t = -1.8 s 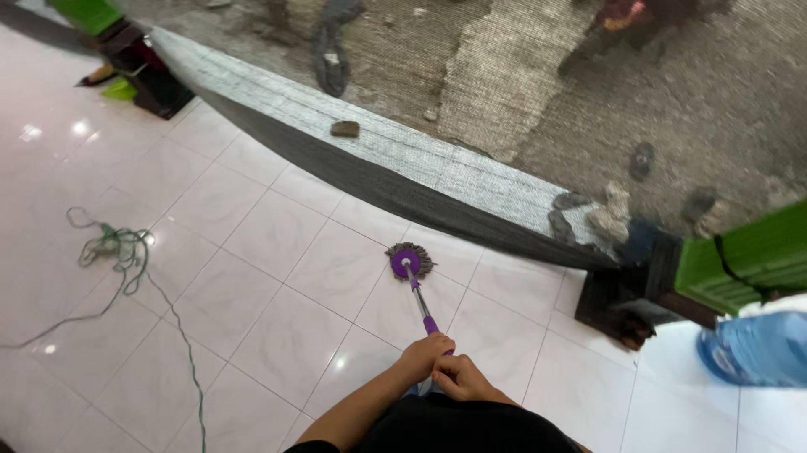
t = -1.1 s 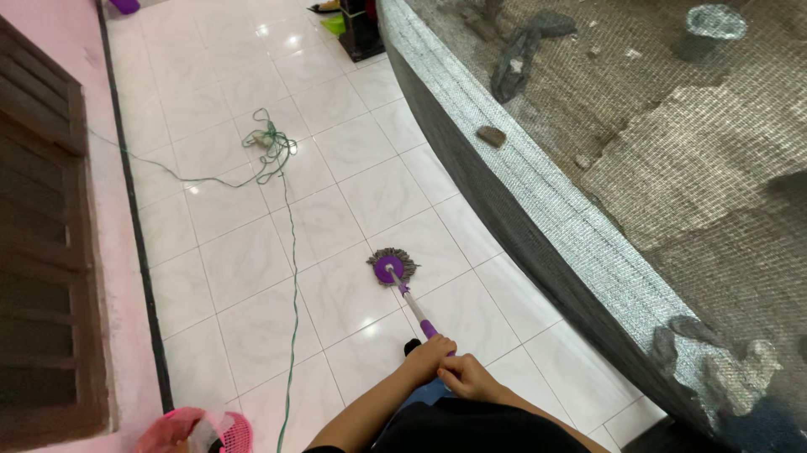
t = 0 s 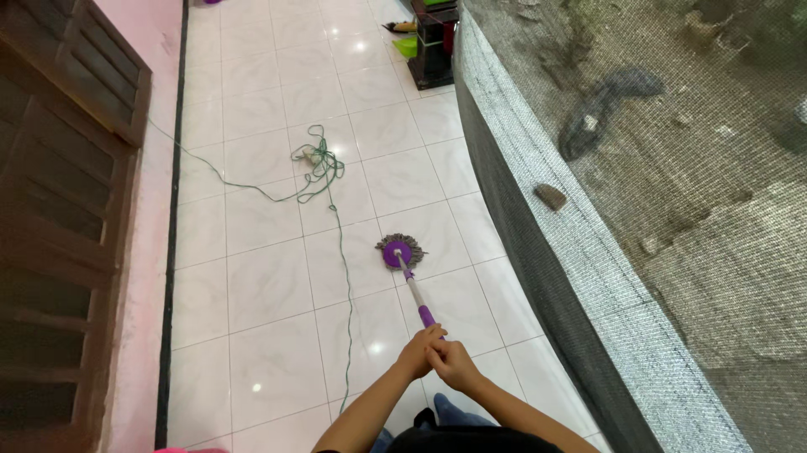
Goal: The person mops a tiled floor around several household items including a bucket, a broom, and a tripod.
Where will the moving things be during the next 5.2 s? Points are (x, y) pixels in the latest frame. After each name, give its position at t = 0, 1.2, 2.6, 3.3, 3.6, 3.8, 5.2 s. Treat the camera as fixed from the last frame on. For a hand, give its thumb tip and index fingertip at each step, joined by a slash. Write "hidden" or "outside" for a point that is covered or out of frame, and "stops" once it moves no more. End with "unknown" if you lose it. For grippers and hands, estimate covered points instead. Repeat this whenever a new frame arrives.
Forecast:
purple spin mop: (410, 277) (407, 153) (365, 83) (350, 57) (348, 43) (348, 31) outside
left hand: (441, 352)/(447, 336) (438, 213)/(441, 209) (397, 131)/(399, 129) (381, 101)/(382, 99) (378, 88)/(380, 87) (376, 76)/(377, 75) (370, 15)/(372, 14)
right hand: (426, 349)/(433, 361) (426, 204)/(432, 210) (382, 110)/(386, 116) (363, 83)/(369, 88) (361, 65)/(366, 71) (359, 53)/(365, 58) outside

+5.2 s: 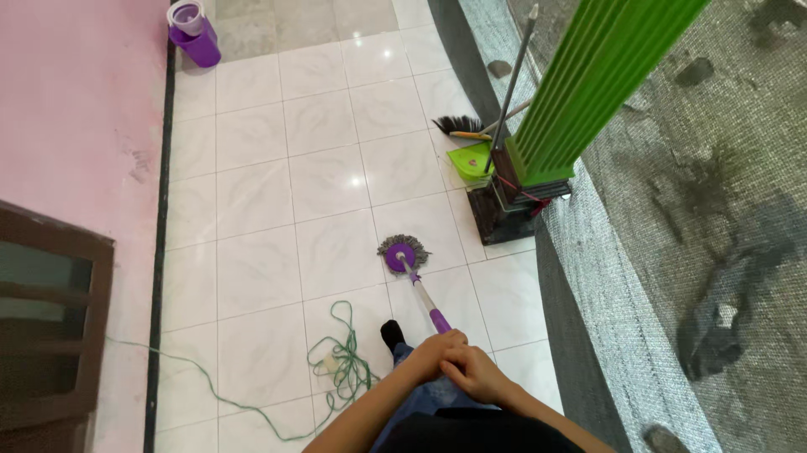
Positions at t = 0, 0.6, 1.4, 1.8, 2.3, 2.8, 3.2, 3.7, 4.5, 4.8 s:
purple spin mop: (415, 278) (373, 165) (362, 126) (357, 96) (356, 32) (356, 13) outside outside outside outside
left hand: (460, 359)/(464, 349) (409, 248)/(414, 239) (402, 195)/(406, 188) (394, 152)/(397, 148) (383, 104)/(388, 97) (387, 78)/(391, 73) (382, 48)/(388, 45) (369, 18)/(373, 18) outside outside
right hand: (443, 366)/(451, 372) (385, 238)/(391, 244) (379, 177)/(383, 185) (377, 135)/(382, 146) (364, 74)/(368, 79) (367, 49)/(370, 55) (366, 23)/(371, 29) outside outside outside

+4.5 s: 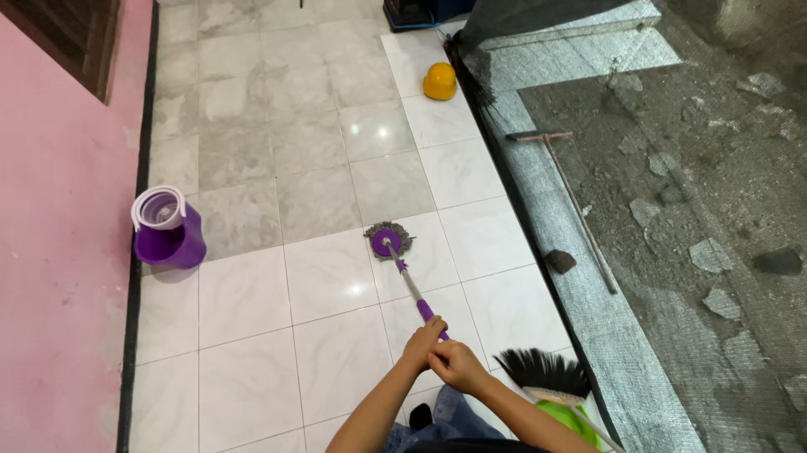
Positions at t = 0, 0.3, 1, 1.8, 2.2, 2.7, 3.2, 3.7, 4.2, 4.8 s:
purple spin mop: (402, 267) (400, 272) (388, 173) (383, 132) (383, 116) (360, 71) (347, 44) (344, 33) (338, 7) outside
left hand: (446, 342)/(444, 327) (447, 332)/(446, 320) (421, 245)/(422, 233) (414, 202)/(417, 185) (414, 176)/(418, 165) (388, 141)/(393, 132) (373, 109)/(380, 97) (374, 95)/(380, 84) (366, 69)/(373, 59) (363, 9)/(367, 1)
right hand: (429, 358)/(435, 362) (430, 339)/(437, 348) (405, 233)/(410, 238) (400, 183)/(409, 190) (403, 158)/(411, 165) (372, 115)/(380, 121) (361, 76)/(367, 81) (358, 63)/(367, 67) (354, 40)/(359, 43) outside

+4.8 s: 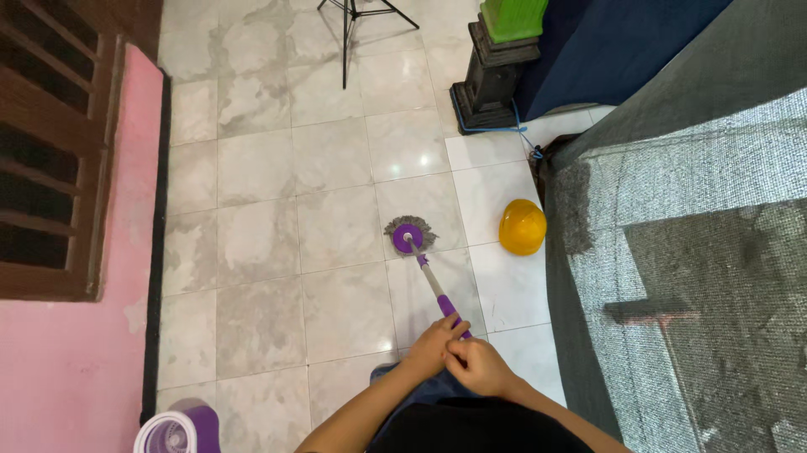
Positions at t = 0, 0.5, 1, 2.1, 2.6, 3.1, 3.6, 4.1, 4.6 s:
purple spin mop: (422, 260) (416, 223) (407, 183) (366, 105) (351, 118) (340, 173) (362, 241) (366, 285) (334, 284)
left hand: (461, 346)/(468, 323) (448, 306)/(455, 283) (442, 266)/(448, 250) (404, 172)/(404, 165) (411, 163)/(408, 158) (423, 184)/(414, 184) (440, 226)/(430, 229) (453, 253)/(440, 255) (423, 247)/(408, 247)
right hand: (445, 358)/(460, 366) (434, 313)/(442, 320) (427, 262)/(437, 267) (385, 173)/(393, 180) (402, 171)/(412, 172) (427, 199)/(438, 194) (457, 244)/(465, 237) (466, 271)/(472, 266) (430, 267)/(437, 257)

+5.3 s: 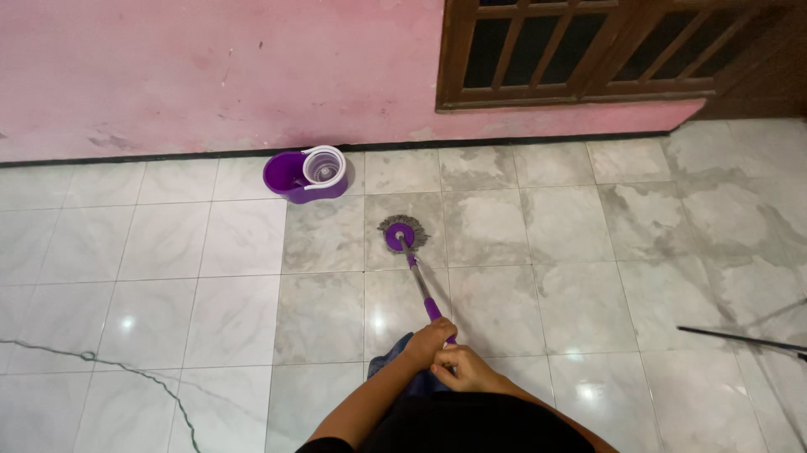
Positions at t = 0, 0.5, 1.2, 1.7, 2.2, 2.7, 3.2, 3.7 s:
purple spin mop: (412, 262) (371, 223) (273, 221) (239, 201) (221, 197) (160, 200) (104, 206) (72, 209)
left hand: (452, 351)/(451, 338) (423, 291)/(418, 284) (353, 253)/(346, 250) (322, 203)/(315, 203) (304, 190)/(294, 188) (251, 192)/(244, 187) (199, 199)/(194, 192) (173, 201)/(163, 198)
right hand: (433, 370)/(442, 374) (403, 308)/(411, 311) (341, 274)/(349, 272) (316, 212)/(322, 210) (295, 193)/(302, 188) (235, 187)/(242, 182) (160, 194)/(172, 188) (136, 201)/(147, 198)

